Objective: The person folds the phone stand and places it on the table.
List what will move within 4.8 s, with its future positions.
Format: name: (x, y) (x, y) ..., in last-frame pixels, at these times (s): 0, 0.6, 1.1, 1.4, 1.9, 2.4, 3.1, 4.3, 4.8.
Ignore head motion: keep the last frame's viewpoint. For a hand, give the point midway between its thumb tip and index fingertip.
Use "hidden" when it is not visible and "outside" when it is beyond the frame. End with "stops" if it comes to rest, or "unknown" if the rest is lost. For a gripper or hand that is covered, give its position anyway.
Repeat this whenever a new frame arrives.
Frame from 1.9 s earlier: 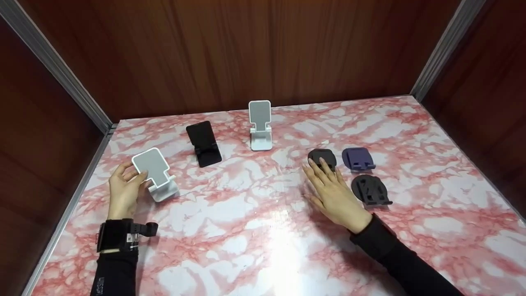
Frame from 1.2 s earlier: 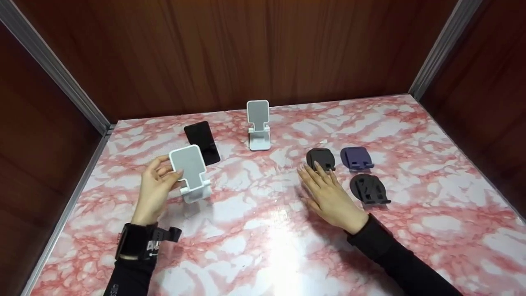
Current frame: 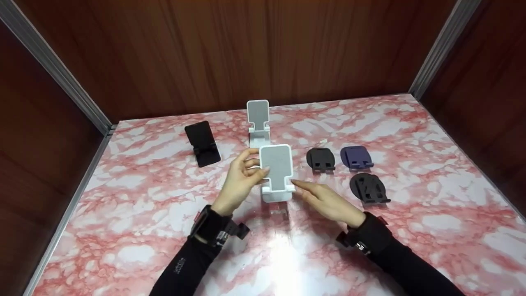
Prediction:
white folding phone stand: (277, 173) (289, 176) (287, 178) (286, 178) (285, 179) (284, 182) (284, 182) (295, 173) (296, 172)
left hand: (271, 158) (284, 161) (283, 164) (283, 164) (281, 162) (277, 165) (277, 167) (290, 171) (288, 169)
right hand: (299, 183) (298, 190) (297, 193) (296, 192) (295, 193) (294, 194) (305, 177) (310, 177) (310, 176)

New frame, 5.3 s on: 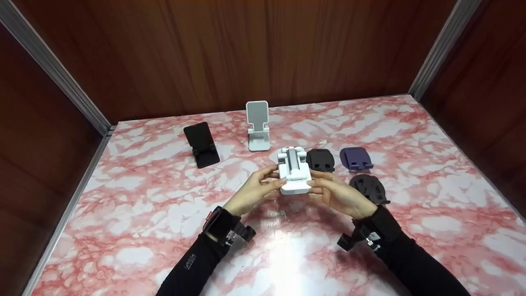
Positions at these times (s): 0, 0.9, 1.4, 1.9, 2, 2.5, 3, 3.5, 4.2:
white folding phone stand: (293, 170) (292, 172) (296, 175) (316, 194) (319, 195) (328, 197) stops
left hand: (288, 171) (286, 175) (288, 175) (269, 171) (267, 171) (263, 171) (261, 172) stops
right hand: (310, 175) (307, 179) (312, 182) (332, 199) (335, 200) (343, 202) (346, 197) (345, 199) (343, 202)

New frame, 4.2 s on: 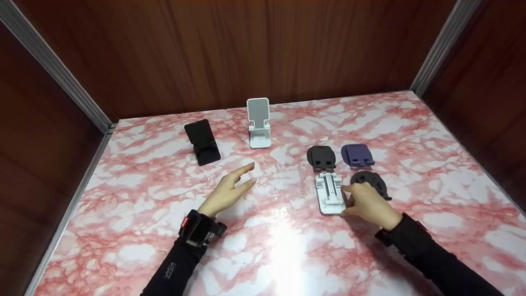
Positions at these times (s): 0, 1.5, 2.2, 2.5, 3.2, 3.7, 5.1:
white folding phone stand: (330, 193) (325, 203) stops
white folding phone stand: (259, 123) (259, 123) (259, 123) (259, 123) (256, 125) (257, 126) (277, 144)
left hand: (260, 169) (258, 132) (253, 117) (252, 115) (253, 118) (252, 120) (270, 133)
right hand: (344, 199) (316, 161) (311, 164) unknown

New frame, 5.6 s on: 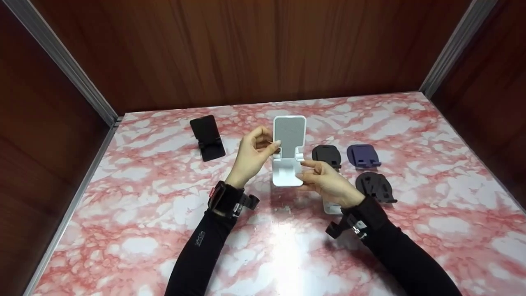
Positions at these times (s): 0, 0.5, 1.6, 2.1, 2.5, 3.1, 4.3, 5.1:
white folding phone stand: (288, 151) (286, 154) (283, 157) (291, 159) (294, 158) (299, 151) stops
left hand: (282, 139) (279, 134) (281, 134) (289, 143) (294, 147) (291, 131) (294, 147) (293, 147)
right hand: (298, 167) (297, 169) (295, 170) (301, 163) (313, 148) (311, 148) (313, 151) (313, 153)

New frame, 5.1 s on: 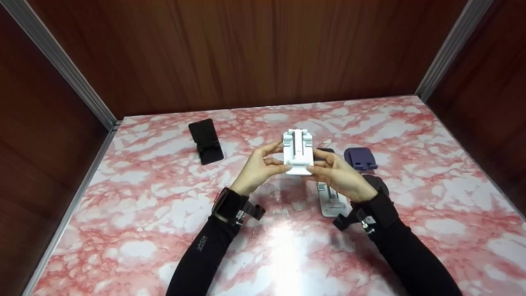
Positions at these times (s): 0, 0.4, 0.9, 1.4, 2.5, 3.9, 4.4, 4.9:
white folding phone stand: (298, 152) (298, 152) (299, 158) (301, 182) (298, 193) stops
left hand: (291, 150) (291, 151) (282, 154) (261, 160) (261, 168) (262, 173) unknown
right hand: (310, 156) (310, 156) (312, 160) (312, 182) (312, 190) (312, 179) (302, 184) (300, 186)

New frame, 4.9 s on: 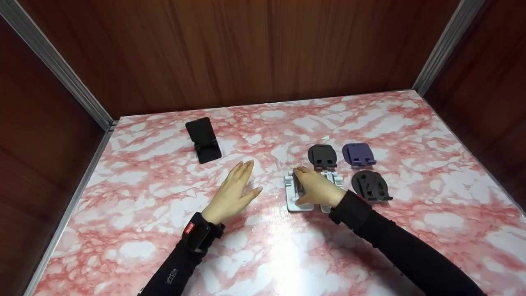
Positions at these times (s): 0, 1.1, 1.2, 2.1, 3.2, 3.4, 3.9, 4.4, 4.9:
black rectangular folding phone stand: (203, 140) (203, 140) (203, 140) (203, 140) (204, 140) (204, 140) (210, 141) (240, 139) (268, 154)
left hand: (261, 172) (255, 167) (253, 166) (213, 128) (194, 126) (195, 128) (203, 129) (230, 127) (258, 138)
right hand: (299, 183) (297, 169) (298, 166) (305, 162) (304, 164) (303, 165) (302, 166) (299, 168) (296, 166)

